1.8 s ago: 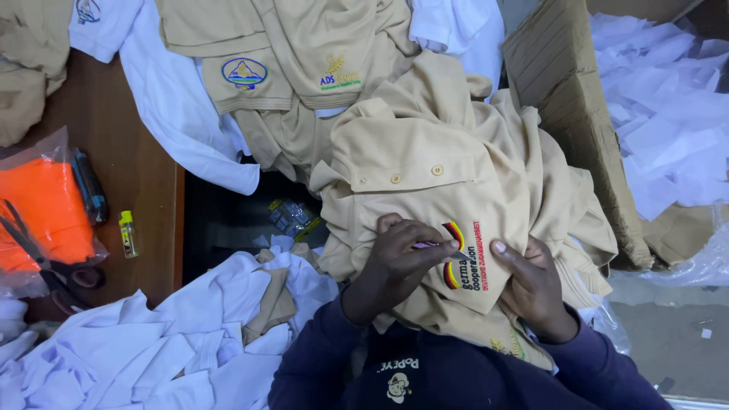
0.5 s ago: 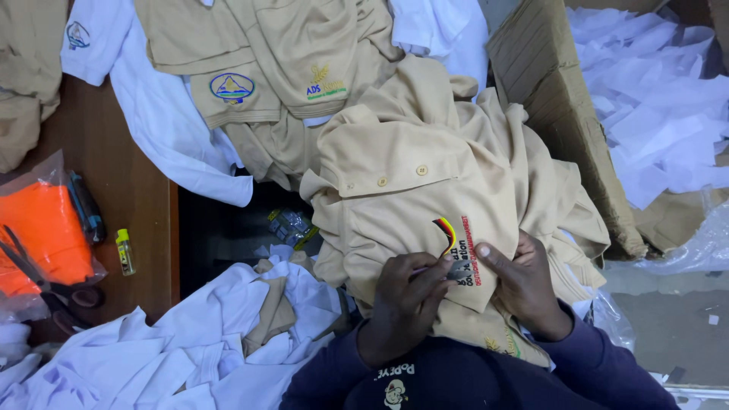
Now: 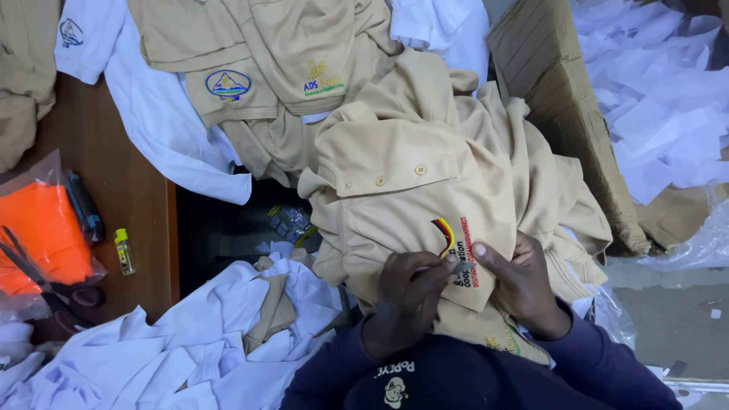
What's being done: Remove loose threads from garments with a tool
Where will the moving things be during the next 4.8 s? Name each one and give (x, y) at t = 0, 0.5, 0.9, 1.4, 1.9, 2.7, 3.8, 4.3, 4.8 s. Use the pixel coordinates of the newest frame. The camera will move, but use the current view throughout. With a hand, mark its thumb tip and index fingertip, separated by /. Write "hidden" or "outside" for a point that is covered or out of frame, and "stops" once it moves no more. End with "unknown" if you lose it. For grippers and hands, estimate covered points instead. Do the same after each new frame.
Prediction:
small thread snips: (458, 268) (447, 267) (449, 266) (454, 290) (453, 285) (447, 279) (455, 285) (444, 283) (445, 280)
left hand: (448, 273)/(455, 261) (439, 275)/(456, 259) (439, 281)/(435, 258) (452, 305)/(444, 284) (449, 300)/(441, 277) (446, 293)/(438, 275) (452, 298)/(453, 278) (440, 296)/(436, 274) (442, 291)/(438, 271)
right hand: (474, 248)/(465, 236) (477, 247)/(469, 241) (461, 269)/(446, 245) (476, 250)/(465, 240) (477, 242)/(455, 243) (485, 228)/(456, 235) (476, 242)/(461, 250) (476, 239)/(459, 232) (476, 239)/(460, 235)

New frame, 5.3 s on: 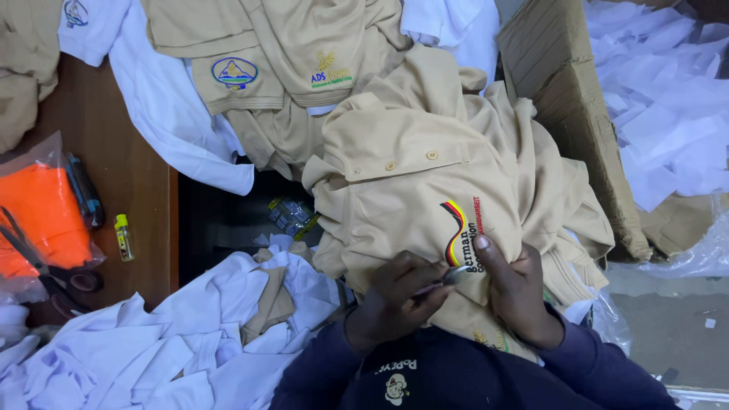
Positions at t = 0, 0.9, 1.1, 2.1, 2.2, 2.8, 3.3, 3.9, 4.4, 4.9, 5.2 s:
beige polo shirt with German Cooperation logo: (433, 200) (426, 213) (428, 214) (400, 222) (404, 217) (396, 316) (460, 304) (353, 277) (310, 224) (313, 225) (448, 377)
small thread snips: (450, 276) (440, 278) (440, 294) hidden hidden hidden hidden hidden hidden hidden hidden
beige polo shirt with ADS logo: (303, 38) (303, 38) (303, 38) (303, 38) (303, 38) (303, 38) (303, 38) (303, 38) (303, 38) (262, 16) (163, 19)
left hand: (449, 286)/(444, 267) (440, 283)/(438, 263) (459, 323)/(454, 273) (457, 287)/(476, 269) (460, 349)/(487, 346) (413, 256)/(421, 224) (416, 325)/(431, 282) (373, 218)/(389, 195) (316, 133)/(311, 119) (317, 125)/(317, 122) (260, 6)/outside
right hand: (479, 240)/(466, 228) (482, 246)/(470, 232) (500, 241)/(467, 230) (497, 222)/(468, 234) (510, 219)/(493, 237) (544, 261)/(563, 266) (519, 245)/(528, 270) (538, 360)/(533, 364) (423, 210)/(421, 172) stops

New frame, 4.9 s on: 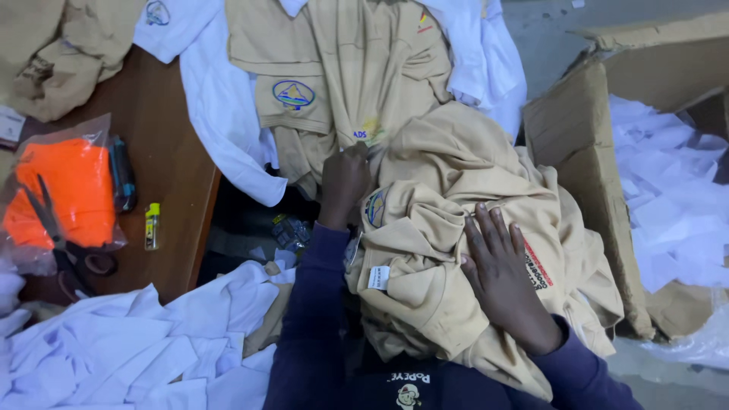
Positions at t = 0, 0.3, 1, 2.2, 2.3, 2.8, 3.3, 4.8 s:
beige polo shirt with German Cooperation logo: (467, 268) outside stops
white polo shirt with embroidered logos: (486, 51) (486, 51) (354, 50) (444, 203) (433, 206) (422, 202) (426, 220) (411, 226)
beige polo shirt with ADS logo: (355, 63) (287, 57) stops
left hand: (362, 160)/(363, 157) (336, 48)/(334, 37) (321, 204)/(329, 204) (422, 304)/(415, 286) (352, 309)/(363, 301) (369, 340)/(392, 325) (410, 247)/(413, 224) (432, 409)/(449, 394)
right hand: (461, 257)/(464, 217) (463, 256)/(464, 221) (466, 253)/(467, 217) (566, 291)/(545, 285) (585, 287)/(560, 290) (494, 351)/(476, 321) (532, 339)/(534, 287) (555, 283)/(528, 285)

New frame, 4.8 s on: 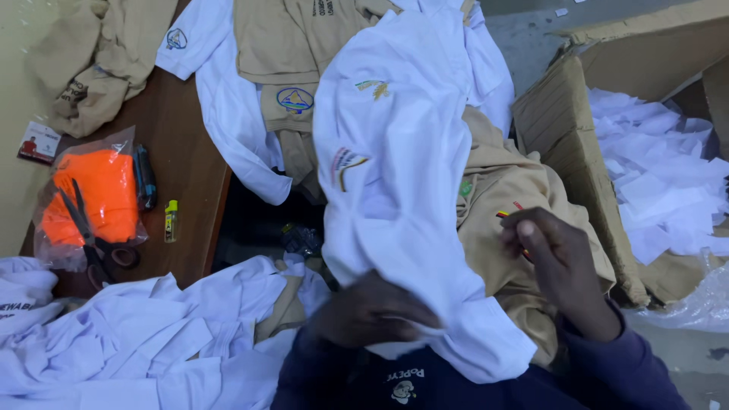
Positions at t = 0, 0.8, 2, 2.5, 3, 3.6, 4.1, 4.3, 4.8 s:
small thread snips: hidden hidden (480, 304) (472, 287) (465, 272) (466, 276) (471, 277) (465, 275) (464, 277)
white polo shirt with embroidered logos: (399, 188) (457, 188) (441, 202) (438, 198) (439, 200) (435, 202) stops
left hand: (421, 337)/(437, 326) (350, 299)/(371, 291) (479, 315)/(487, 278) (371, 259)/(371, 218) (462, 278)/(464, 248) (461, 285)/(464, 257) (452, 287)/(472, 263) (460, 283)/(463, 257) (458, 284)/(461, 258)
right hand: (525, 222)/(505, 231) (623, 180)/(649, 180) (558, 211)/(556, 204) (477, 269)/(480, 254) (497, 259)/(486, 258) (498, 262)/(486, 253) (499, 265)/(489, 259) (498, 264)/(484, 258) (498, 271)/(489, 272)

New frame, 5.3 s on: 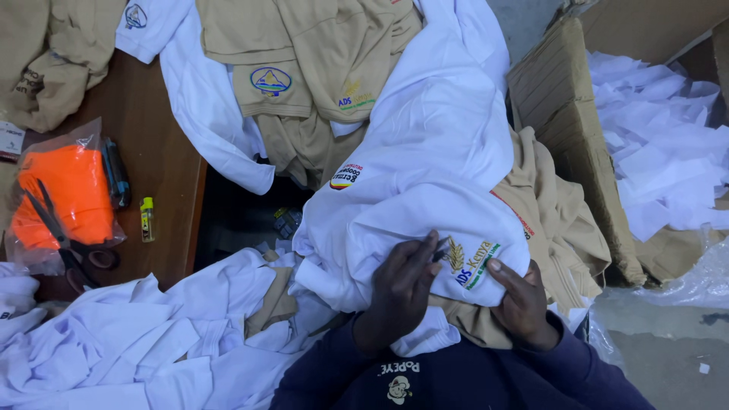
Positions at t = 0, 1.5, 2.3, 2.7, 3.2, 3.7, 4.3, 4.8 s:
right hand: (481, 281)/(487, 265) (497, 264)/(469, 231) (502, 259)/(467, 232) (497, 267)/(467, 234) (508, 256)/(472, 231) (506, 259)/(471, 232) stops

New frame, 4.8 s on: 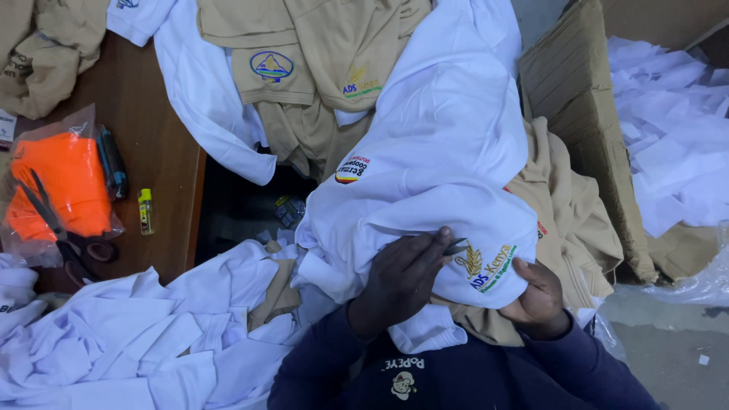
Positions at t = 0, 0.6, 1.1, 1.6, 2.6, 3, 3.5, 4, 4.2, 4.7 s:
left hand: (447, 257)/(453, 232) (443, 263)/(454, 236) (446, 263)/(459, 238) (441, 260)/(457, 240) (437, 258)/(454, 238) (437, 259)/(455, 240) (442, 262)/(455, 237) (440, 268)/(456, 244) stops
right hand: (517, 258)/(486, 226) (518, 242)/(488, 217) (509, 244)/(478, 223) stops

